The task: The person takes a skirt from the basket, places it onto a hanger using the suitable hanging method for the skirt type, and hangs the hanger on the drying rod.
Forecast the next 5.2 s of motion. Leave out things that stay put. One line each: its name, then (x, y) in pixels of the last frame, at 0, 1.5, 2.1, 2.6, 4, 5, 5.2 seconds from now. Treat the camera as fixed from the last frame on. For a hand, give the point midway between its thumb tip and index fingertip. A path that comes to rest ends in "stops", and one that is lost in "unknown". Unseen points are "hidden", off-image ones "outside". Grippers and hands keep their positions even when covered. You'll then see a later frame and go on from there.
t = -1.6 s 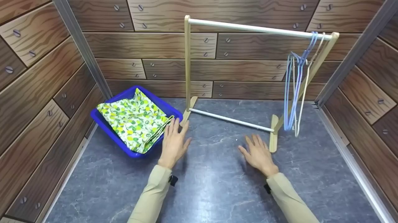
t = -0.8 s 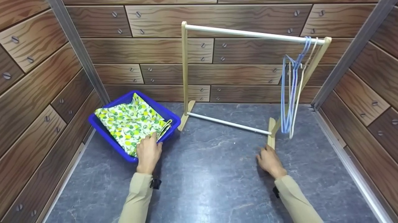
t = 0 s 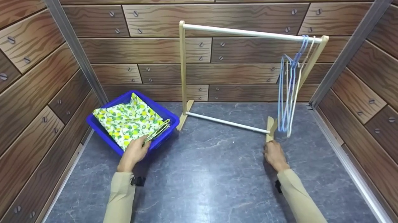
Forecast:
lemon-print skirt: (130, 122) (142, 125) (163, 128) (175, 133) (202, 151) (221, 147) (221, 151)
left hand: (157, 141) (174, 124) (197, 126) (211, 130) (243, 158) (196, 145) (195, 144)
right hand: (269, 153) (270, 153) (270, 153) (266, 153) (241, 140) (258, 145) (255, 146)

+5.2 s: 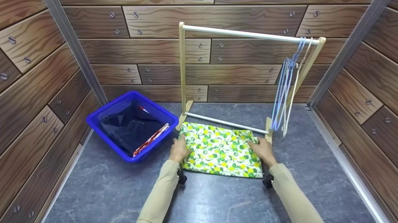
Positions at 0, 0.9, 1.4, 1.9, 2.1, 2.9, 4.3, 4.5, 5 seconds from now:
lemon-print skirt: (220, 151) (224, 124) (221, 125) (220, 128) (219, 128) (222, 130) (218, 138) stops
left hand: (195, 144) (200, 127) (202, 148) (203, 150) (203, 148) (207, 138) (210, 158) (210, 164) (208, 156)
right hand: (254, 146) (258, 129) (265, 126) (260, 124) (252, 125) (244, 149) (244, 141) (243, 142) (239, 141)

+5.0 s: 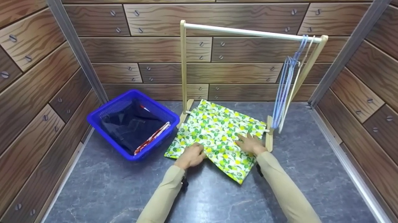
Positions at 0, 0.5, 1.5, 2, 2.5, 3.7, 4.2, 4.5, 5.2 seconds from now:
lemon-print skirt: (218, 136) (217, 138) (218, 145) stops
left hand: (209, 155) (211, 163) (205, 161) unknown
right hand: (240, 139) (240, 139) (241, 152) (244, 154) (251, 147) (298, 108) (287, 96) (278, 95) (281, 98)

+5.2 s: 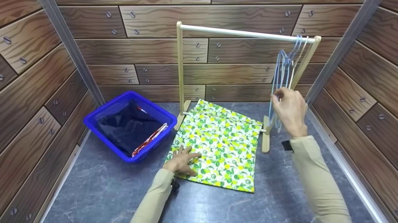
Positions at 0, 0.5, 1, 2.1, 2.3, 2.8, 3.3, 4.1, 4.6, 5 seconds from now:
blue wire hanger: (279, 84) (281, 74) (277, 79) (257, 95) (252, 107) (251, 122) (254, 133) (259, 138) (259, 141) (261, 137)
right hand: (277, 98) (287, 84) (283, 92) (256, 121) (254, 127) (255, 128) (257, 131) (261, 135) (264, 135) (270, 133)

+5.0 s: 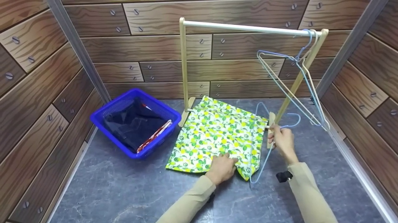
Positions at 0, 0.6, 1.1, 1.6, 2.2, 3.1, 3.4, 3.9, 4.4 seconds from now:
lemon-print skirt: (218, 138) (214, 133) (211, 131) (207, 129) (208, 130) (217, 136) (217, 137) (217, 140) (217, 140)
blue wire hanger: (266, 134) (274, 135) (272, 135) (270, 135) (263, 135) (256, 137) (253, 138) (250, 137) (246, 139)
left hand: (241, 165) (237, 148) (230, 137) (216, 130) (221, 134) (248, 156) (249, 162) (248, 171) (250, 156)
right hand: (275, 129) (284, 130) (281, 134) (279, 131) (271, 130) (262, 131) (259, 128) (256, 128) (252, 146)

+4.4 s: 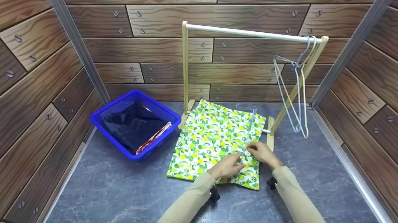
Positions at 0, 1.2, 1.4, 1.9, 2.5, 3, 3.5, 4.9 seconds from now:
blue wire hanger: (245, 142) (232, 139) (230, 138) (221, 137) (217, 136) (216, 135) (212, 125) (222, 108)
left hand: (249, 160) (238, 132) (235, 132) (226, 127) (223, 127) (224, 127) (220, 118) (230, 99)
right hand: (251, 150) (249, 151) (251, 151) (252, 150) (254, 143) (252, 146) (258, 134) (232, 137)

